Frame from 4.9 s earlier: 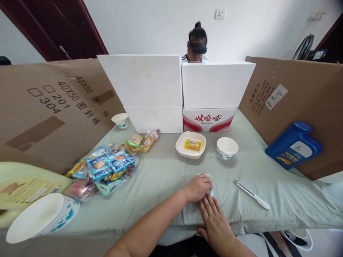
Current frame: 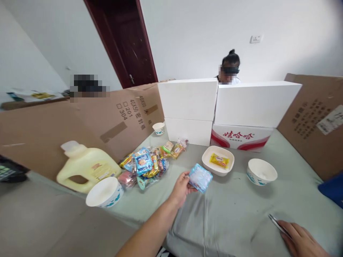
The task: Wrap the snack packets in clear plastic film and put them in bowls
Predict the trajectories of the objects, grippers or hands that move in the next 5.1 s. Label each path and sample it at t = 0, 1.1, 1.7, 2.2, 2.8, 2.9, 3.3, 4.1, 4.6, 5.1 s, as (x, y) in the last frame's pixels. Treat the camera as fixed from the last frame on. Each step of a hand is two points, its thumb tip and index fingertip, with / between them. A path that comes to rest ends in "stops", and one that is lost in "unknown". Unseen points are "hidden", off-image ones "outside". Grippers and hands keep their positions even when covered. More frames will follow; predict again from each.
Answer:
clear plastic film sheet: (200, 178) (219, 200) (219, 204) (216, 210) (214, 222) (213, 224) (211, 227) (220, 215) (216, 217) (213, 223)
blue snack packet: (200, 178) (219, 201) (214, 203) (214, 204) (214, 204) (214, 204) (212, 202) (233, 181) (213, 165) (213, 165)
left hand: (189, 176)/(192, 173) (212, 190)/(211, 194) (190, 192)/(190, 186) (209, 231)/(209, 236) (215, 255)/(211, 253) (211, 240)/(210, 243) (207, 225)/(205, 196) (206, 231)/(207, 201) (202, 214)/(206, 212) (200, 215)/(206, 192)
right hand: (280, 233)/(275, 224) (262, 215)/(257, 209) (251, 206)/(247, 204) (238, 236)/(230, 229) (236, 237)/(237, 246) (236, 229)/(235, 234) (214, 217)/(210, 199) (236, 181)/(229, 170) (212, 185)/(208, 183) (222, 219)/(224, 194)

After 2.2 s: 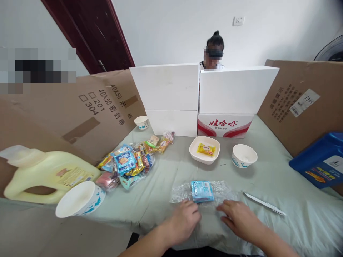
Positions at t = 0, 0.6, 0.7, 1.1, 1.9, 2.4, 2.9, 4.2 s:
clear plastic film sheet: (204, 196) (202, 208) (202, 209) (199, 212) (208, 200) (204, 203) (201, 208) (201, 201)
blue snack packet: (202, 191) (202, 191) (202, 191) (200, 189) (219, 167) (200, 154) stops
left hand: (198, 217)/(198, 221) (204, 236)/(200, 235) (200, 225)/(199, 227) (196, 211)/(193, 185) (196, 216)/(195, 190) (190, 203)/(194, 200) (189, 204)/(194, 181) (175, 191)/(178, 184)
right hand: (224, 216)/(217, 211) (223, 217)/(224, 224) (222, 210)/(222, 214) (202, 203)/(198, 188) (221, 167)/(215, 158) (199, 174)/(195, 172) (210, 203)/(211, 180) (226, 190)/(225, 190)

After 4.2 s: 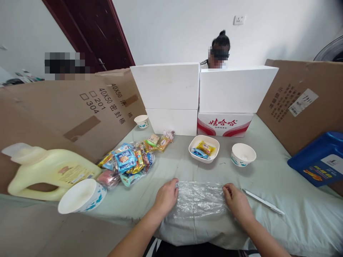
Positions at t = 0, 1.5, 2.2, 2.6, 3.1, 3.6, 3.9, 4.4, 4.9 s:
clear plastic film sheet: (200, 199) (207, 201) (207, 200) (205, 199) (205, 199) (206, 199) (206, 200) (208, 201) (204, 193)
left hand: (174, 189)/(178, 182) (204, 210)/(209, 194) (221, 202)/(227, 197) (223, 205)/(230, 197) (223, 204)/(230, 197) (223, 205)/(231, 197) (215, 195)/(219, 187) (175, 219)/(180, 218) (179, 182)/(181, 182)
right hand: (225, 188)/(224, 188) (221, 230)/(219, 212) (248, 211)/(247, 199) (242, 214)/(240, 199) (239, 228)/(230, 198) (251, 217)/(248, 216) (229, 225)/(224, 216) (236, 224)/(230, 221) (229, 191)/(229, 193)

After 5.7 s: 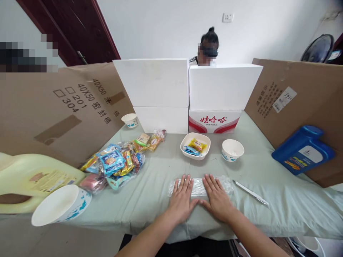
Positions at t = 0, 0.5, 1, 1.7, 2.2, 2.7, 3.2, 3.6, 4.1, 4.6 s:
clear plastic film sheet: (200, 187) (207, 205) (200, 195) (197, 186) (201, 192) (203, 188) (205, 196) (201, 184) (200, 184) (196, 186)
left hand: (197, 197)/(195, 180) (203, 201)/(202, 193) (199, 220)/(205, 200) (193, 197)/(198, 190) (199, 186)/(204, 180) (196, 179)/(197, 173) (203, 194)/(207, 188) (198, 188)/(204, 175) (198, 184)/(201, 182) (192, 181)/(196, 176)
right hand: (201, 198)/(203, 179) (228, 229)/(224, 210) unknown

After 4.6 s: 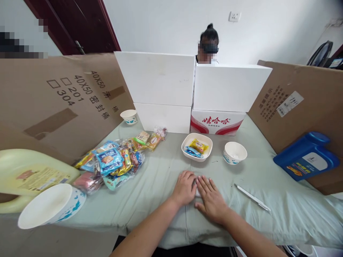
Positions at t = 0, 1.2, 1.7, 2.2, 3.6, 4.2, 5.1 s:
clear plastic film sheet: (197, 189) (233, 151) hidden hidden hidden hidden hidden
clear plastic film sheet: (110, 160) (110, 160) (106, 155) (161, 164) (193, 196) (194, 202) (197, 202)
blue snack packet: (110, 160) (110, 160) (106, 155) (162, 163) (196, 196) stops
left hand: (193, 184)/(197, 179) (190, 182)/(193, 178) (111, 158)/(96, 160) (156, 172)/(159, 163) (175, 187)/(176, 187) (191, 220)/(192, 223) (192, 210)/(196, 191)
right hand: (199, 197)/(198, 180) (231, 151)/(231, 150) unknown

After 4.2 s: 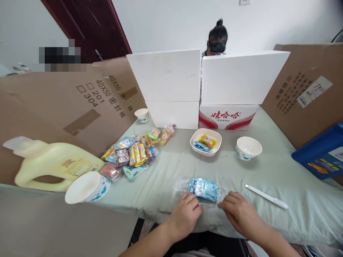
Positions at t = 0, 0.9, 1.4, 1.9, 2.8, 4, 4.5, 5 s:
clear plastic film sheet: (203, 194) (206, 194) (205, 189) (203, 185) (200, 195) (200, 193) (204, 193) (201, 194)
blue snack packet: (204, 188) (205, 187) (204, 182) (202, 134) (198, 137) stops
blue snack packet: hidden (205, 193) (205, 193) (205, 193) (206, 182) (198, 133) (194, 138) (194, 138)
left hand: (200, 210)/(201, 213) (201, 201)/(205, 184) (197, 181)/(201, 176) (205, 133)/(202, 130) (199, 182)/(204, 180) (202, 135)/(199, 128) (201, 195)/(204, 181) (185, 199)/(186, 185)
right hand: (226, 208)/(217, 209) (208, 209)/(206, 180) (208, 198)/(211, 179) (208, 199)/(207, 179) (208, 206)/(207, 180) (207, 203)/(206, 183) (211, 194)/(206, 182) (224, 210)/(221, 185)

